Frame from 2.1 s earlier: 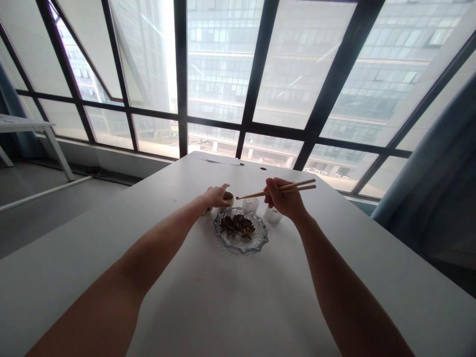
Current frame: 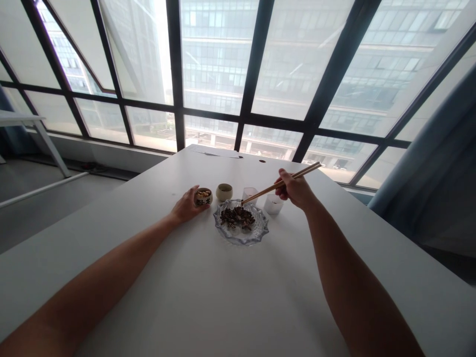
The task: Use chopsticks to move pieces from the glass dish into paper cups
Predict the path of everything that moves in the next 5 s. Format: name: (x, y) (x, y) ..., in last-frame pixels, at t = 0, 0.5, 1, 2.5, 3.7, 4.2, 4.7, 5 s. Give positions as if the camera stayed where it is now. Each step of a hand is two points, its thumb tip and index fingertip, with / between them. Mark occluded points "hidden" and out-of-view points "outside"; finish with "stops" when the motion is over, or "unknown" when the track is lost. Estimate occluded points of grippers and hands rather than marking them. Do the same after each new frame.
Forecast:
pair of wooden chopsticks: (281, 183) (294, 184) (309, 178) (304, 179) (301, 180) (290, 183) (270, 187) (274, 191)
left hand: (208, 205)/(199, 186) (250, 192)/(247, 177) (253, 199)/(256, 179) (256, 193)/(260, 180) (210, 202)/(203, 187) stops
right hand: (276, 165)/(277, 183) (280, 172)/(288, 190) (296, 163)/(300, 183) (289, 168)/(293, 186) (290, 169)/(293, 183) (275, 173)/(280, 190) (255, 179)/(262, 193) (258, 184)/(269, 198)

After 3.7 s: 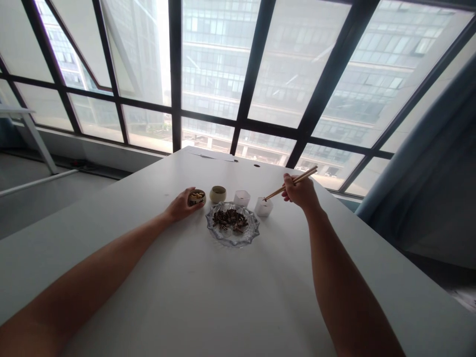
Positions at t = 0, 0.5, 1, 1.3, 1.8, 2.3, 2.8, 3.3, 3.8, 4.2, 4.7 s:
pair of wooden chopsticks: (291, 184) (280, 187) (261, 190) (264, 195) (262, 197) (261, 198) (274, 185) (274, 185) (257, 192) (262, 187) (257, 192)
left hand: (203, 204)/(196, 189) (203, 204)/(197, 189) (203, 204)/(197, 189) (203, 205)/(197, 189) (203, 205)/(197, 189) (203, 204)/(197, 188) (200, 203)/(194, 186) (221, 200)/(222, 182) (219, 202)/(229, 182) (220, 202)/(226, 181) (220, 201)/(219, 183)
right hand: (281, 174)/(283, 188) (266, 177)/(271, 194) (247, 182)/(254, 196) (250, 187)/(260, 201) (247, 191)/(258, 204) (246, 191)/(257, 203) (268, 170)/(267, 187) (268, 171)/(266, 187) (247, 183)/(247, 193) (260, 173)/(256, 190) (244, 186)/(249, 198)

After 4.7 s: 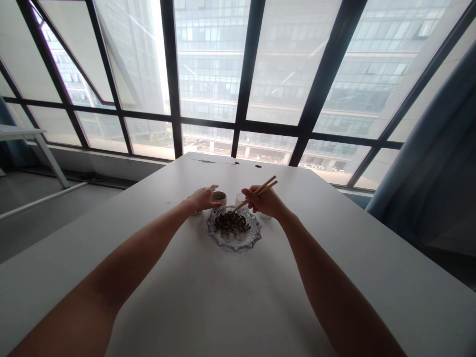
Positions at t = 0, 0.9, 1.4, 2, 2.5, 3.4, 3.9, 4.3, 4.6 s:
pair of wooden chopsticks: (255, 195) (294, 179) (277, 188) (256, 198) (254, 196) (278, 184) (252, 202) (255, 199) (256, 199)
left hand: (221, 205)/(219, 187) (201, 210)/(192, 192) stops
right hand: (241, 190)/(248, 202) (283, 169)/(284, 185) (263, 177)/(269, 192) (242, 192)/(250, 205) (239, 190)/(248, 202) (264, 174)/(269, 190) (240, 190)/(249, 204) (240, 195)/(249, 205) (240, 195)/(249, 205)

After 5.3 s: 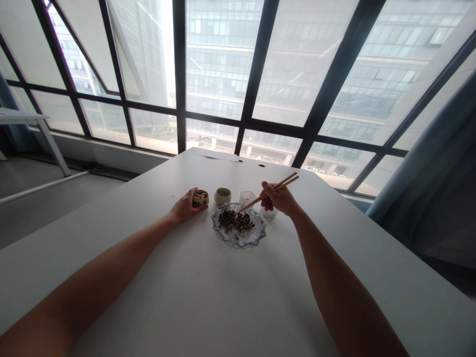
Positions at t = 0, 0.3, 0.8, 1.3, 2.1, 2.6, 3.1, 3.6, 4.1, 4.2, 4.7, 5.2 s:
pair of wooden chopsticks: (268, 194) (272, 192) (279, 187) (298, 185) (295, 182) (278, 195) (274, 197) (271, 199) (286, 190) (290, 189) (323, 181) (309, 186)
translucent white cup: (269, 212) (269, 212) (269, 212) (269, 212) (269, 212) (269, 212) (269, 212) (269, 212) (269, 212) (269, 212) (289, 210) (291, 205)
left hand: (207, 206)/(199, 188) (206, 206)/(198, 188) (207, 202)/(198, 186) (252, 202)/(249, 183) (252, 201)/(256, 179) (243, 197)/(241, 185) (208, 201)/(203, 188) (206, 208)/(196, 187) (204, 206)/(194, 187) (208, 201)/(197, 182) (273, 212)/(276, 193) (272, 210)/(281, 187)
right hand: (260, 181)/(262, 196) (270, 174)/(270, 191) (276, 170)/(274, 188) (288, 170)/(288, 188) (288, 169)/(285, 186) (262, 190)/(269, 202) (261, 188)/(268, 202) (257, 191)/(266, 204) (277, 175)/(279, 192) (280, 175)/(283, 192) (310, 170)/(312, 185) (296, 175)/(301, 190)

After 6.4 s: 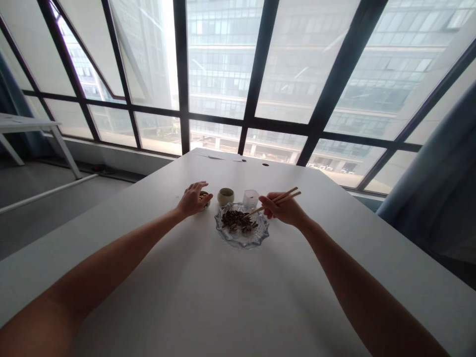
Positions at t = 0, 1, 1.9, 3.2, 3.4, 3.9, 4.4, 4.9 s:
pair of wooden chopsticks: (271, 203) (285, 232) (287, 234) (284, 244) (287, 242) (278, 200) (278, 197) (268, 188)
left hand: (211, 195)/(209, 185) (209, 201)/(199, 187) (211, 201)/(201, 187) (224, 200)/(222, 183) (228, 201)/(230, 185) (226, 204)/(235, 184) (226, 203)/(233, 184) (227, 200)/(228, 182)
right hand: (256, 199)/(265, 210) (270, 223)/(272, 234) (272, 222)/(272, 234) (271, 237)/(267, 238) (274, 233)/(269, 237) (274, 188)/(267, 200) (267, 188)/(264, 198) (259, 178)/(260, 192)

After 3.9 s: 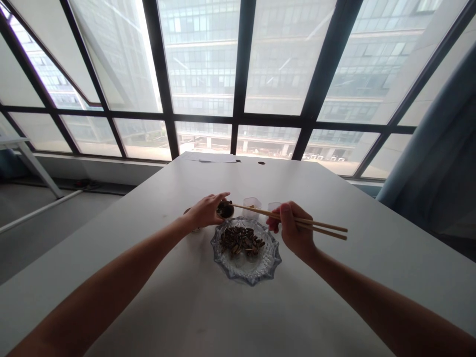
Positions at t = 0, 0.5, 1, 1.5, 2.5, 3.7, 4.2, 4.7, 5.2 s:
pair of wooden chopsticks: (290, 218) (287, 212) (274, 200) (275, 204) (275, 210) (270, 215) (272, 201) (263, 197) (289, 246)
scalloped glass dish of seeds: (245, 251) (245, 251) (245, 251) (245, 251) (247, 283) (244, 283) (243, 282) (240, 280) (241, 278)
left hand: (224, 220)/(231, 194) (224, 218)/(230, 194) (225, 214)/(224, 192) (224, 214)/(222, 196) (225, 247)/(230, 241) (224, 248)/(230, 244) (224, 247)/(230, 243) (220, 245)/(226, 239) (221, 243)/(227, 238)
right hand: (284, 204)/(276, 217) (273, 201)/(270, 212) (262, 189)/(263, 204) (260, 196)/(264, 211) (263, 201)/(268, 215) (254, 207)/(262, 221) (257, 192)/(258, 206) (252, 185)/(253, 198) (268, 238)/(275, 254)

